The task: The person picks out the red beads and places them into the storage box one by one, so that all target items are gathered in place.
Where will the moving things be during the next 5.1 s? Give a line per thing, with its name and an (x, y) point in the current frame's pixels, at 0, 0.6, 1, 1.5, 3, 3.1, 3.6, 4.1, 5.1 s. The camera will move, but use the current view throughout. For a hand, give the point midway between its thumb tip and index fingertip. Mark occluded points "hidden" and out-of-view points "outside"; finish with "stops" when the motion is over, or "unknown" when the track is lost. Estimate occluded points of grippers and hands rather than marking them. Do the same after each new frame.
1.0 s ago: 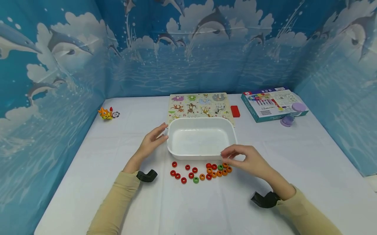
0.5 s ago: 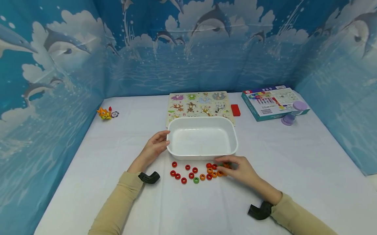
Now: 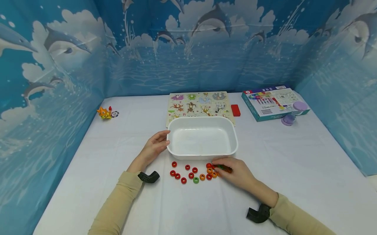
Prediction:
red bead: (214, 166) (215, 166) (215, 167) (215, 167) (180, 134) stops
right hand: (219, 167) (219, 167) (219, 167) (219, 167) (185, 133) (185, 134) (201, 133) (215, 167) (214, 166)

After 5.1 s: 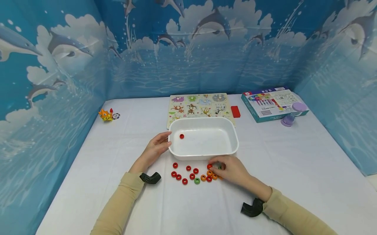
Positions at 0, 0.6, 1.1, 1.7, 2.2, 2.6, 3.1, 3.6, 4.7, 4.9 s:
red bead: (210, 166) (204, 159) (185, 130) (186, 137) stops
red bead: (209, 179) (209, 179) (209, 179) (209, 179) (209, 179) (209, 179) (209, 179) (209, 179) (192, 130) (190, 132)
right hand: (215, 167) (209, 160) (190, 130) (191, 134) (208, 151) (214, 179) (213, 181) (213, 180) (197, 128) (195, 133)

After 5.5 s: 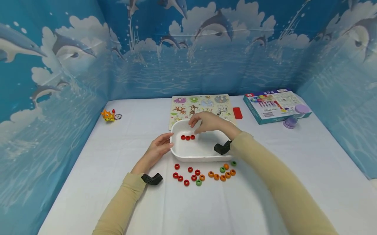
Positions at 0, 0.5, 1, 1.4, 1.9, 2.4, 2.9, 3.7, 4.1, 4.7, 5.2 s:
red bead: (197, 172) (197, 172) (197, 172) (198, 172) (197, 174) (198, 140) (192, 126) (198, 136) stops
right hand: (197, 130) (206, 164) (203, 172) (201, 172) (201, 174) (205, 141) (197, 126) (201, 127) (196, 156) (194, 169) (195, 170)

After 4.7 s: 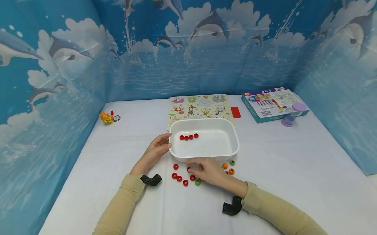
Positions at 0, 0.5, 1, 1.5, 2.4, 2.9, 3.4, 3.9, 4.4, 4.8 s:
red bead: (188, 170) (189, 170) (193, 168) (202, 128) (200, 135) stops
red bead: (193, 178) (193, 178) (193, 178) (193, 178) (193, 178) (193, 178) (193, 178) (192, 178) (194, 177) (194, 151)
right hand: (193, 168) (193, 170) (198, 167) (207, 128) (205, 132) (201, 150) (196, 177) (196, 176) (197, 177) (197, 151)

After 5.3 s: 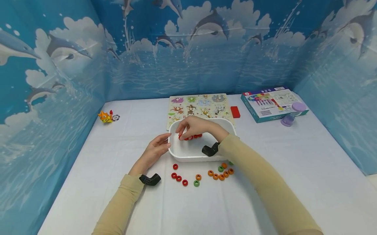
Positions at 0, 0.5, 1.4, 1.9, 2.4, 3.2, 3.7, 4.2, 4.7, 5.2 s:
red bead: (180, 137) (181, 145) stops
red bead: (185, 183) (185, 183) (185, 183) (185, 183) (185, 183) (189, 142) (188, 140) (187, 142) stops
right hand: (185, 136) (184, 142) (191, 181) (189, 184) (190, 185) (193, 143) (191, 140) (191, 142) (190, 142) (183, 179)

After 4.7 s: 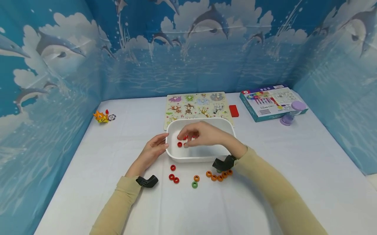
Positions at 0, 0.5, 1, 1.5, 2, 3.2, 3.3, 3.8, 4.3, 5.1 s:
red bead: (176, 180) (176, 180) (176, 180) (180, 175) (195, 137) (192, 143) stops
red bead: (171, 177) (171, 177) (171, 177) (171, 177) (171, 177) (171, 177) (171, 177) (170, 180) (173, 180) (197, 140)
right hand: (187, 143) (181, 181) (179, 183) (184, 177) (199, 138) (187, 153) (182, 164) (174, 183) (177, 181) (201, 142)

